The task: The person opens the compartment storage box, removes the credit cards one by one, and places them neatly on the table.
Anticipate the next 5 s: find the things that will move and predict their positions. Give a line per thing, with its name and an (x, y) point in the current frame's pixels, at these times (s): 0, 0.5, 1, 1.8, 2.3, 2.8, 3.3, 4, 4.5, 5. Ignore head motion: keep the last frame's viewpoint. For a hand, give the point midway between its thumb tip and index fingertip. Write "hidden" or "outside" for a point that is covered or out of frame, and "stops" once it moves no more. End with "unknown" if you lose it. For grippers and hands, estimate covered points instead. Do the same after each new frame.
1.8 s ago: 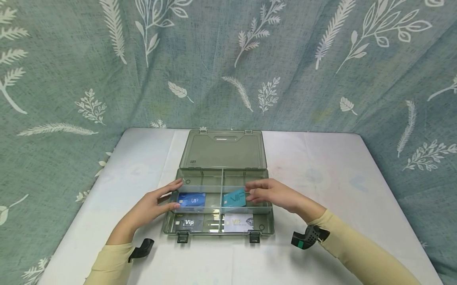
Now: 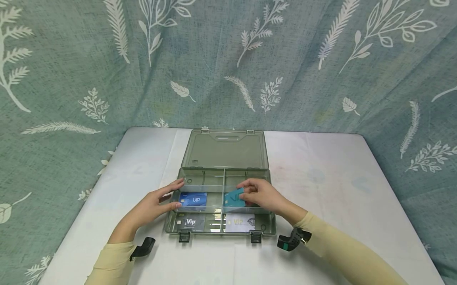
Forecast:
teal VIP card: (235, 199) (238, 198) (241, 197) (254, 192) (261, 189) (274, 185) (288, 181) stops
right hand: (230, 191) (234, 191) (239, 190) (253, 185) (260, 183) (273, 179) (286, 176) (290, 174) (288, 176) (287, 176)

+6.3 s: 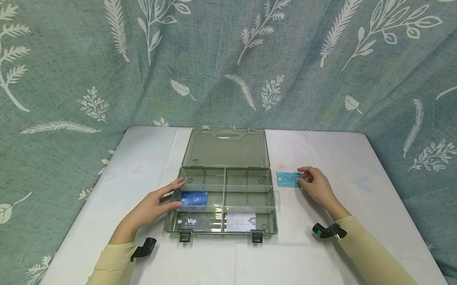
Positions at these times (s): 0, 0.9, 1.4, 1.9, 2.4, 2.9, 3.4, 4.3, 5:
right hand: (289, 174) (287, 178) (278, 181) (268, 188) (257, 198) (250, 212) (247, 215) stops

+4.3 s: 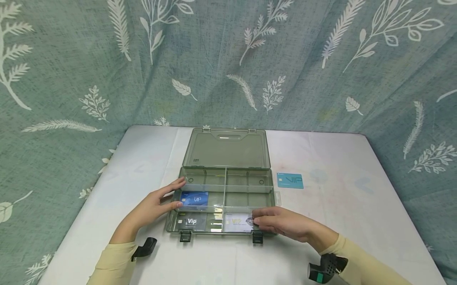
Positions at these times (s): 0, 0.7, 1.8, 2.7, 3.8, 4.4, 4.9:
right hand: (245, 214) (246, 212) (238, 203) (224, 213) (227, 214) (234, 213) (239, 211)

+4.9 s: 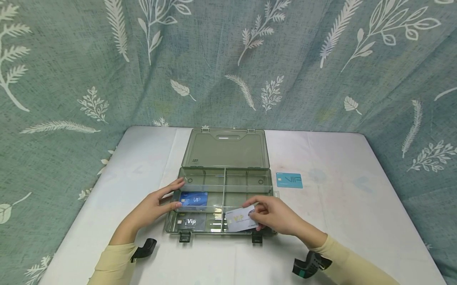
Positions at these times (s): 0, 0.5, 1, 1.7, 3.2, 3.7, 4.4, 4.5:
white VIP card: (242, 219) (248, 215) (256, 210) (272, 201) (310, 185) (317, 181) stops
right hand: (238, 211) (245, 207) (253, 202) (269, 193) (309, 177) (315, 174) (312, 176) (311, 176)

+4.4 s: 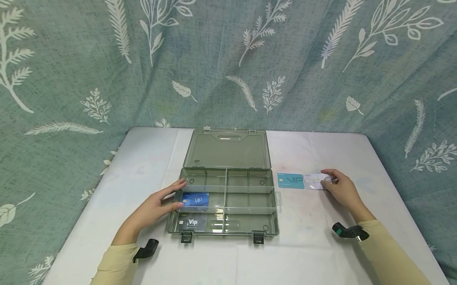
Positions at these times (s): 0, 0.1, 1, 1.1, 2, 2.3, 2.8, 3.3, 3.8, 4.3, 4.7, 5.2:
right hand: (313, 176) (313, 176) (314, 178) (315, 178) (315, 177) (311, 178) (301, 180) (289, 181) (276, 184) (263, 187) (256, 188) (246, 188)

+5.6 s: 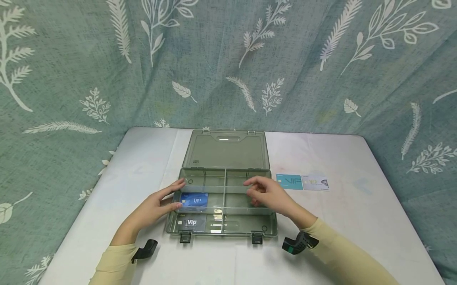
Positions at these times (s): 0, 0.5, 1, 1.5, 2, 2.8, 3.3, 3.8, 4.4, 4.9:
right hand: (237, 188) (227, 189) (214, 190) (199, 192) (194, 193) (191, 194) (190, 194) (193, 192) (196, 189) (190, 188)

